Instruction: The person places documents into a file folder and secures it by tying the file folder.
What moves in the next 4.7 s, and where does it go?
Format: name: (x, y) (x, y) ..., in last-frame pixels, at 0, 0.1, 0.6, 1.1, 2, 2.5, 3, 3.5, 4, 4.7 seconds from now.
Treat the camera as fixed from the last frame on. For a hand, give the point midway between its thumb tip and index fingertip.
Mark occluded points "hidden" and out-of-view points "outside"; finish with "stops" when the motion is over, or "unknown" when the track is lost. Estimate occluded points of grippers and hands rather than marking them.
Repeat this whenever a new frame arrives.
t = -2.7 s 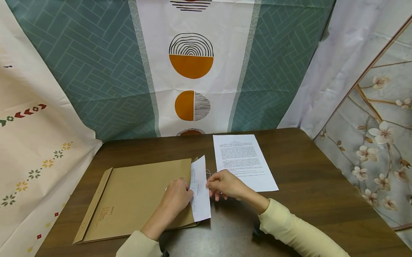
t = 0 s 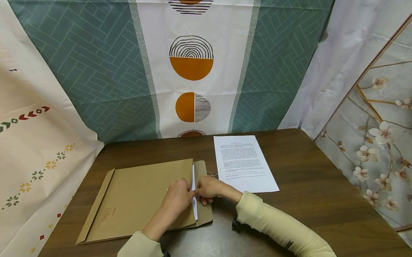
white printed sheet: (243, 162) (243, 162) (243, 162) (243, 162) (243, 162) (242, 162) (242, 162) (244, 169) (257, 177) (261, 157)
right hand: (195, 197) (195, 197) (197, 197) (211, 187) (233, 156) (230, 145) (229, 142) (235, 147) (246, 151) (271, 136)

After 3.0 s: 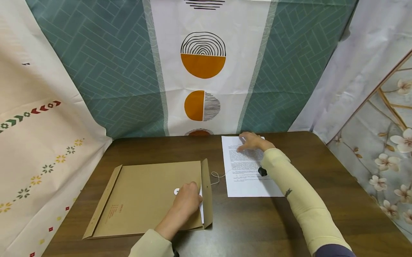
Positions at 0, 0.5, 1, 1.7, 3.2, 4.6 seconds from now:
white printed sheet: (251, 164) (252, 172) (266, 181) (272, 160) (291, 132) (258, 141)
right hand: (237, 143) (244, 148) (255, 152) (283, 139) (315, 114) (285, 127)

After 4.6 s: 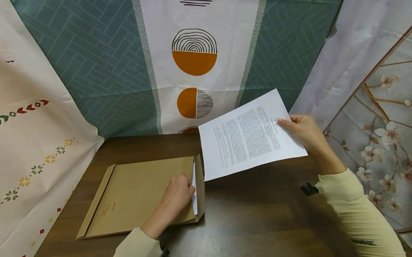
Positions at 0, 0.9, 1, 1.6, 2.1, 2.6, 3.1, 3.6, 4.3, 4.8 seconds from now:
white printed sheet: (250, 136) (241, 162) (240, 164) (235, 173) (223, 178) (216, 181) (214, 182) (205, 184) (201, 185) (200, 186)
right hand: (276, 122) (264, 142) (264, 143) (259, 152) (248, 165) (240, 172) (241, 175) (229, 180) (214, 183) (206, 183)

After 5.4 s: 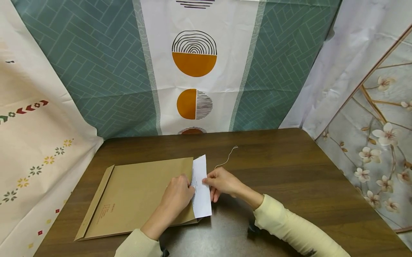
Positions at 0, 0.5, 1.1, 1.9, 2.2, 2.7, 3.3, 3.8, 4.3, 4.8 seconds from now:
white printed sheet: (199, 187) (198, 188) (197, 188) (195, 189) (194, 189) (196, 200) (196, 200) (196, 200) (196, 200) hidden
left hand: (185, 190) (186, 191) (186, 191) (185, 191) (185, 191) (187, 193) (190, 195) (190, 196) (184, 187) (183, 182)
right hand: (201, 187) (201, 190) (198, 190) (194, 190) (194, 190) (198, 183) (208, 177) (201, 184) (196, 190) (193, 197)

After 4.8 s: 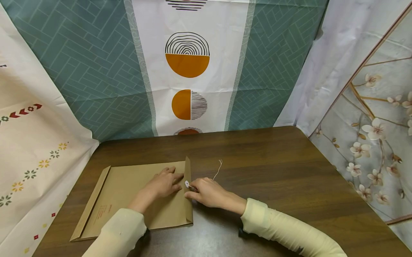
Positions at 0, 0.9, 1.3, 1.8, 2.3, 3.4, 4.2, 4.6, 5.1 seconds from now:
brown string-tie file envelope: (138, 198) (140, 205) (145, 210) (145, 210) (151, 212) (190, 198) (208, 193) stops
left hand: (179, 182) (184, 182) (182, 182) (178, 180) (177, 179) (183, 170) (186, 168) (187, 165) (188, 165)
right hand: (189, 196) (188, 202) (189, 197) (191, 208) (199, 205) (219, 165) (221, 154) (223, 152) (225, 153)

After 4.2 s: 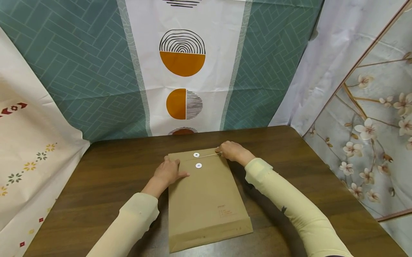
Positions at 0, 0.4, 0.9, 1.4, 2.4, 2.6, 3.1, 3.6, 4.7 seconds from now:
right hand: (217, 154) (218, 152) (220, 153) (222, 153) (218, 161) (218, 162) (213, 165) (210, 170) (211, 168)

